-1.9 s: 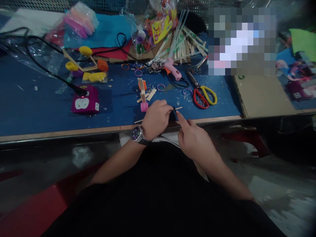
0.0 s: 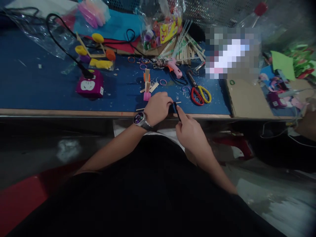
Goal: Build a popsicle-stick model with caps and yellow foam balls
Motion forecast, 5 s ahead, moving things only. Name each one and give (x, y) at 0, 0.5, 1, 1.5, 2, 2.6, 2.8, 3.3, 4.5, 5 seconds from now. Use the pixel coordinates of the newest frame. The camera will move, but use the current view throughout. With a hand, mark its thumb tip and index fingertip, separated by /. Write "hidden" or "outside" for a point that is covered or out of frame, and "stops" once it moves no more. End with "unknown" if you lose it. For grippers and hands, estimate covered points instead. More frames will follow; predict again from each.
red and black utility knife: (177, 112) (176, 108) (176, 107) (176, 111) (176, 107) (183, 116) (182, 115) (179, 114) (180, 113) (177, 110)
left hand: (169, 102)/(172, 104) (168, 102)/(172, 105) (168, 102)/(171, 105) (169, 102)/(172, 105) (168, 101)/(171, 105) (168, 103)/(171, 107) (168, 102)/(170, 106) (168, 103)/(171, 106) (170, 113)/(173, 101) (170, 113)/(174, 101)
right hand: (179, 123)/(177, 106) (178, 119)/(176, 103) (177, 117)/(176, 101) (179, 124)/(176, 106) (177, 117)/(175, 100) (185, 128)/(181, 109) (183, 126)/(180, 107) (181, 125)/(177, 106) (181, 123)/(177, 105) (178, 122)/(176, 104)

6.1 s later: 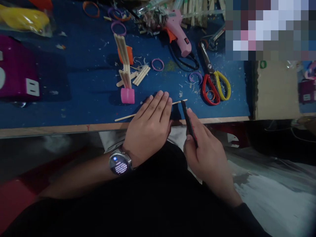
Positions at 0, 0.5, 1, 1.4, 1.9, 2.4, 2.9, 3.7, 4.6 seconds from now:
red and black utility knife: (189, 123) (184, 122) (180, 115) (178, 111) (188, 123) (188, 124) (185, 122) (186, 122) (187, 118)
right hand: (188, 137)/(185, 107) (185, 136)/(182, 107) (181, 133)/(178, 104) (183, 129)/(178, 101) (190, 136)/(184, 108) (189, 136)/(183, 109) (186, 136)/(180, 107) (187, 136)/(179, 105) (190, 130)/(182, 103)

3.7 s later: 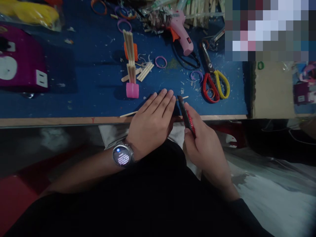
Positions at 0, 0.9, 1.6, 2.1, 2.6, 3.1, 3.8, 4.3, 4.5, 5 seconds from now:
red and black utility knife: (187, 118) (188, 115) (181, 112) (178, 105) (181, 110) (188, 118) (187, 114) (186, 113) (184, 115) (182, 115)
right hand: (187, 131)/(181, 101) (190, 125)/(184, 100) (186, 129)/(182, 102) (185, 123)/(180, 96) (186, 129)/(182, 103) (190, 132)/(186, 104) (189, 129)/(186, 102) (187, 130)/(185, 103) (187, 131)/(184, 104) (183, 131)/(182, 103)

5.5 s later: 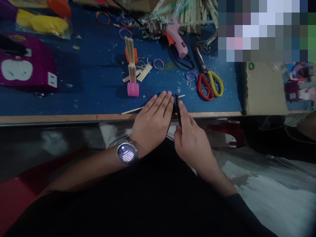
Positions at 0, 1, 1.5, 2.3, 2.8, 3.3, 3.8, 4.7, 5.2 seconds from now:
red and black utility knife: (178, 111) (175, 108) (175, 108) (182, 111) (177, 105) (177, 107) (183, 114) (181, 114) (205, 99)
long thin wooden stick: (154, 105) (154, 105) (153, 105) (153, 105) (153, 103) (152, 101) (152, 101) (152, 100) (150, 98)
left hand: (167, 116)/(175, 98) (168, 115)/(175, 98) (168, 115)/(176, 98) (168, 115)/(176, 98) (170, 113)/(175, 96) (170, 111)/(175, 94) (172, 112)/(173, 94) (172, 111)/(174, 93) (164, 94)/(168, 95)
right hand: (178, 128)/(179, 101) (178, 129)/(175, 101) (177, 129)/(175, 101) (184, 125)/(180, 100) (180, 122)/(177, 97) (181, 126)/(179, 100) (185, 129)/(181, 103) (183, 128)/(179, 103) (202, 108)/(201, 84)

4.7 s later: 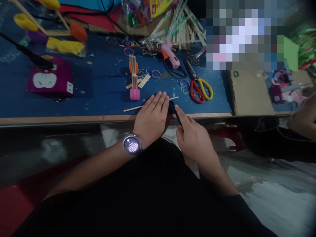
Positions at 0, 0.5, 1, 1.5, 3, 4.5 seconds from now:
red and black utility knife: (176, 115) (197, 101) (195, 100) (190, 105) (161, 62) (161, 62)
long thin wooden stick: (151, 104) (149, 102) (151, 103) (155, 108) (160, 95) (160, 91)
left hand: (168, 112)/(170, 97) (161, 98)/(164, 99) (165, 101)/(164, 102) (167, 107)/(167, 110) (161, 98)/(166, 105) (168, 91)/(164, 104)
right hand: (179, 127)/(175, 106) (195, 109)/(192, 89) (189, 107)/(193, 89) (185, 108)/(183, 95) (168, 73)/(178, 92) (161, 77)/(173, 98)

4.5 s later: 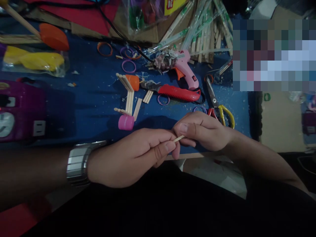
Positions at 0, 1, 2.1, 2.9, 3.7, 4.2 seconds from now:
long thin wooden stick: (169, 143) (170, 144) (171, 144) (171, 140) (169, 139) (165, 136)
left hand: (181, 146)/(173, 161) (182, 146)/(172, 163) (180, 144)/(170, 164) (181, 142)/(174, 159) (174, 138)/(176, 152) (171, 135)/(166, 147)
right hand: (174, 133)/(187, 155) (177, 132)/(195, 148) (176, 129)/(196, 145) (190, 125)/(193, 143) (178, 139)/(180, 144) (176, 136)/(184, 140)

